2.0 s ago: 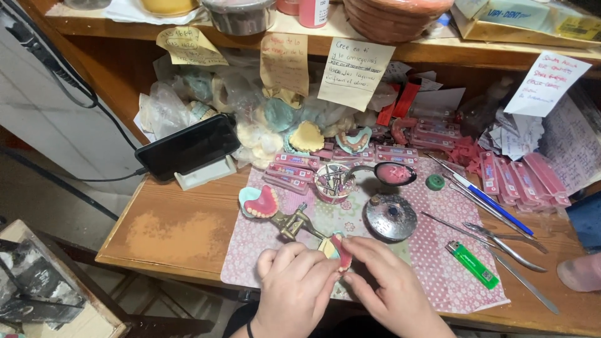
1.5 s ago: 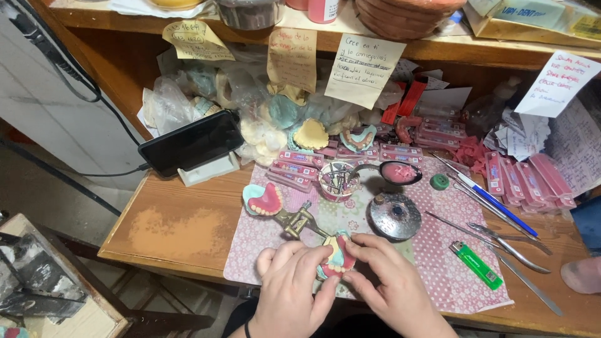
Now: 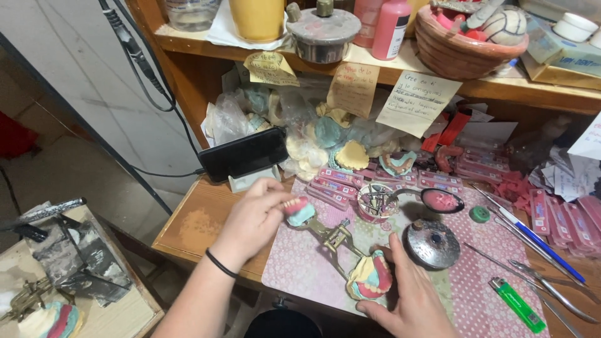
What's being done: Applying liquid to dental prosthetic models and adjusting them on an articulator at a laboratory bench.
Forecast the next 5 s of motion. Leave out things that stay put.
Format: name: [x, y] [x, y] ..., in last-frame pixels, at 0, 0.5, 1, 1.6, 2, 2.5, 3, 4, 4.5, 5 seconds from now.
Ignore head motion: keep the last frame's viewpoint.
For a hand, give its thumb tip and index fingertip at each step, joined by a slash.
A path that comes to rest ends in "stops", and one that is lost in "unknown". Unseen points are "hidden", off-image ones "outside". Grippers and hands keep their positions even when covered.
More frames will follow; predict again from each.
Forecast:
brass articulator with plaster casts: [335, 238] [336, 238] [337, 240] [339, 250] [346, 254] [369, 290] [326, 237] [360, 249] stops
lower pink wax denture: [377, 276] [377, 278] [378, 276] [387, 286] [399, 291] [406, 306] [389, 277] [473, 329] outside [437, 324]
upper pink wax denture: [295, 204] [291, 199] [295, 207] [293, 215] [288, 215] [305, 271] [284, 206] [290, 205] stops
left hand: [280, 202]/[296, 198] [291, 209]/[302, 201] [294, 206]/[298, 200] [288, 200]/[308, 206] [273, 207]/[295, 188] [294, 290]/[314, 242] [280, 204]/[287, 189] outside/[334, 268] outside/[403, 325] outside/[432, 322]
right hand: [358, 306]/[395, 234] [358, 305]/[393, 234] [363, 304]/[395, 234] [374, 307]/[403, 248] [384, 313]/[411, 276] [392, 311]/[427, 298] [372, 291]/[394, 258] outside/[462, 328] outside/[476, 330] outside

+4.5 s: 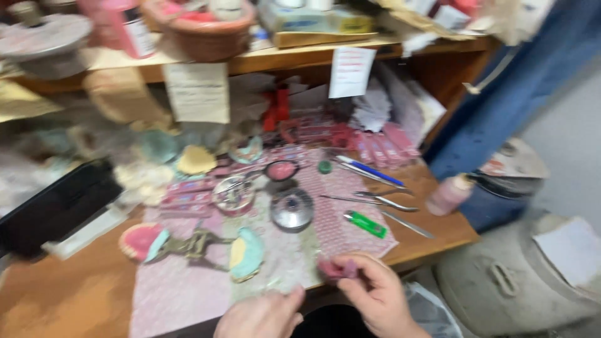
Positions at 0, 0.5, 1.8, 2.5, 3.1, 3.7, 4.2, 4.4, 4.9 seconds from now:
lower pink wax denture: [336, 269] [300, 276] [226, 202] stops
plastic torch bottle of pink liquid: [449, 194] [449, 194] [287, 239] [284, 243] [285, 245] [285, 236] [271, 233] [270, 237] [271, 242]
left hand: [299, 324]/[298, 289] [299, 296]/[294, 278] [216, 210]/[223, 170] [216, 209]/[224, 171] [213, 210]/[222, 171] [224, 219]/[203, 207] [218, 221]/[190, 221] stops
right hand: [339, 280]/[334, 262] [388, 247]/[400, 232] [260, 257]/[286, 214] [260, 261]/[280, 224] [263, 260]/[281, 227] [260, 255]/[284, 213] [248, 250]/[274, 212] [248, 253]/[272, 214] [252, 257]/[273, 222]

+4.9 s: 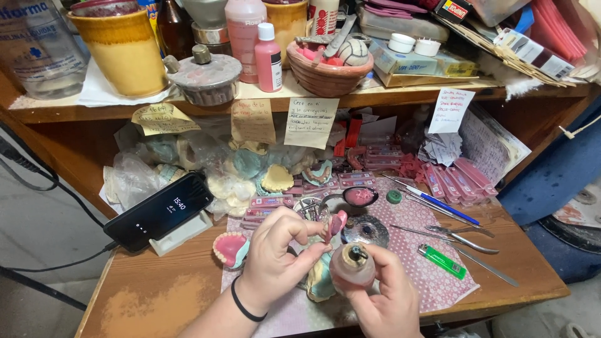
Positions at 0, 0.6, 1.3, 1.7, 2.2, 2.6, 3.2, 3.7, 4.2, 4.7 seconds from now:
lower pink wax denture: [335, 224] [334, 226] [330, 226] [331, 226] [335, 225] [325, 223] [305, 243] [330, 257] [330, 275] [326, 274]
plastic torch bottle of pink liquid: [353, 268] [355, 262] [347, 268] [349, 267] [353, 263] [445, 257] [526, 249] stops
left hand: [325, 243]/[303, 242] [326, 245]/[298, 244] [324, 247]/[289, 240] [324, 247]/[289, 239] [325, 245]/[299, 240] [319, 246]/[305, 229] [313, 257]/[303, 240] [346, 267]/[355, 261] [330, 299]/[319, 285] [328, 296]/[314, 278]
right hand: [341, 281]/[362, 249] [344, 274]/[365, 244] [336, 280]/[353, 250] [338, 282]/[354, 249] [342, 280]/[360, 245] [428, 263]/[458, 242] [544, 255]/[577, 254] [375, 277]/[378, 262] [342, 286]/[337, 268] [333, 290]/[330, 262]

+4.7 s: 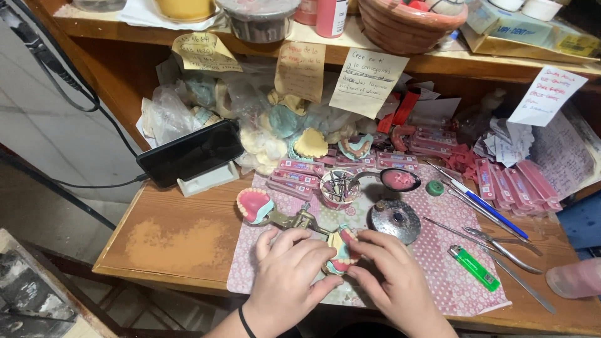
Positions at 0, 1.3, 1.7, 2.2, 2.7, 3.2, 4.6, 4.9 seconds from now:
left hand: [344, 276]/[333, 254] [339, 281]/[328, 260] [342, 277]/[330, 268] [339, 275]/[330, 260] [343, 242]/[335, 231] [342, 254]/[344, 232] [338, 228]/[333, 238] [335, 228]/[329, 235]
right hand: [350, 270]/[352, 241] [344, 271]/[343, 259] [347, 272]/[344, 258] [348, 271]/[345, 258] [345, 272]/[345, 260] [347, 271]/[346, 260] [347, 273]/[347, 262] [348, 272]/[364, 239]

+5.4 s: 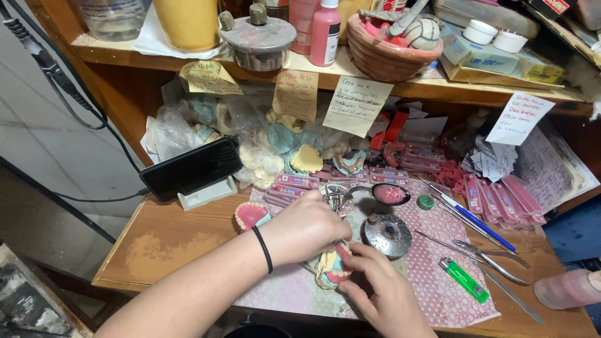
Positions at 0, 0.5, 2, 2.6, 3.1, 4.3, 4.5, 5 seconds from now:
round metal alcohol burner: [386, 236] [386, 236] [386, 236] [386, 236] [386, 236] [385, 227] [381, 221] [380, 220]
left hand: [340, 247]/[334, 247] [333, 240]/[338, 247] [346, 249]/[340, 240] [377, 180]/[376, 185] [393, 191]/[383, 186] [339, 234]/[348, 190] [344, 235]/[349, 186] [296, 214]/[317, 178]
right hand: [342, 285]/[345, 258] [341, 284]/[344, 272] [345, 285]/[355, 251] [381, 277]/[386, 262] [387, 275]/[390, 263] [391, 248]/[409, 220] [391, 239]/[407, 211] [405, 240]/[419, 218]

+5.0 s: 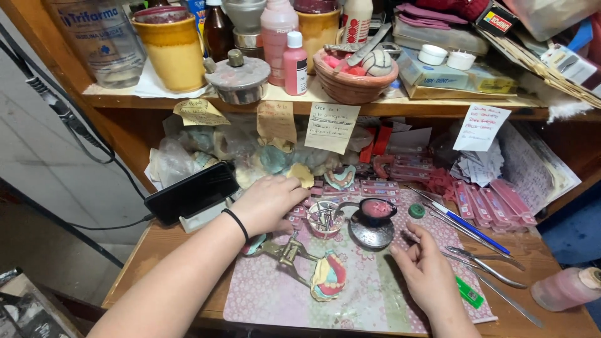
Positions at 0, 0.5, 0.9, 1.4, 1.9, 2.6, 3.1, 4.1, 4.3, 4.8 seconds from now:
left hand: [290, 230]/[307, 194] [296, 223]/[300, 188] [290, 219]/[282, 199] [282, 202]/[284, 201] [281, 205]/[280, 206] [298, 208]/[290, 203] [299, 208]/[293, 203] [299, 207]/[274, 215] stops
right hand: [394, 248]/[408, 226] [393, 253]/[408, 228] [395, 255]/[407, 228] [395, 255]/[406, 229] [400, 256]/[401, 260] [436, 201]/[426, 195] [417, 191]/[416, 186] [451, 196]/[444, 193] [452, 195]/[444, 193] [453, 184]/[453, 186]

